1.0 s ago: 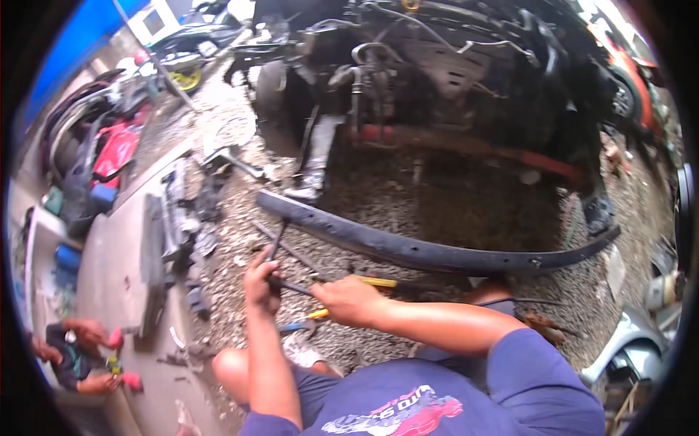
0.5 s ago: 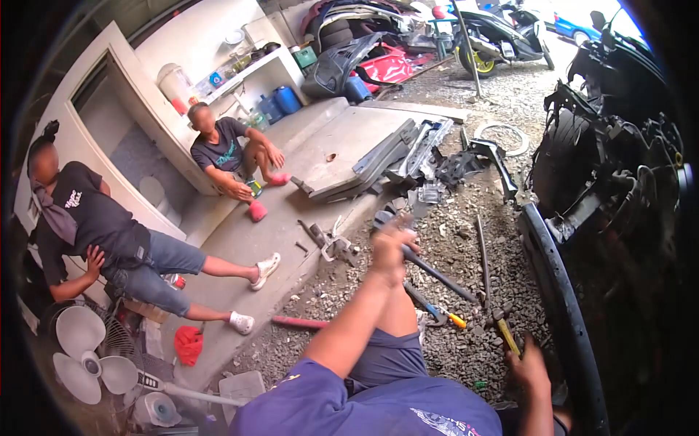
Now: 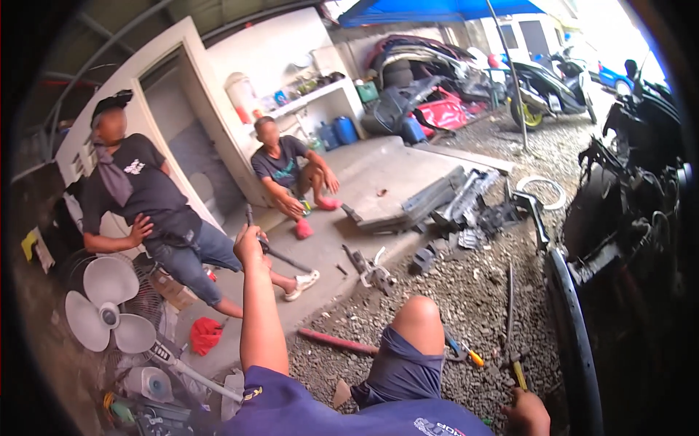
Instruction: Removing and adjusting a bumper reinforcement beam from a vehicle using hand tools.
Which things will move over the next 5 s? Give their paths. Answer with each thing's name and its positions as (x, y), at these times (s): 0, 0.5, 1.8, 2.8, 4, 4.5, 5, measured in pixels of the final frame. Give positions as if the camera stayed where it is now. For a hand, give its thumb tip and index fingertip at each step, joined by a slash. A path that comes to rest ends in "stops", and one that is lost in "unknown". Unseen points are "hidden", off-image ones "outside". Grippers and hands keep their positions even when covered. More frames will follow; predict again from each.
black T-handle socket wrench: (268, 249) (198, 254) (169, 166) (169, 166) (169, 166) hidden hidden
left hand: (256, 226)/(256, 226) (190, 227)/(193, 231) (214, 193)/(195, 196) (454, 312)/(451, 307) (466, 316)/(460, 313) (466, 313)/(465, 307) (462, 311)/(461, 305)
right hand: (502, 409)/(514, 394) (516, 400)/(522, 385) (515, 401)/(522, 388) (506, 405)/(514, 388) (503, 404)/(510, 394) (598, 363)/(610, 364) (585, 366)/(591, 386)

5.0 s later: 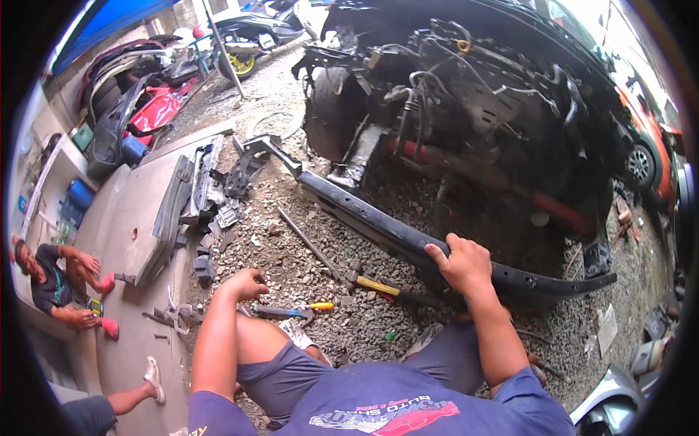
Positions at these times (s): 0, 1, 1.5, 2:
left hand: (268, 292)/(264, 286) (260, 288)/(260, 280) (276, 274)/(277, 269) (245, 300)/(241, 292)
right hand: (431, 247)/(454, 253) (465, 288)/(459, 284) (522, 291)/(520, 273) (499, 272)/(491, 256)

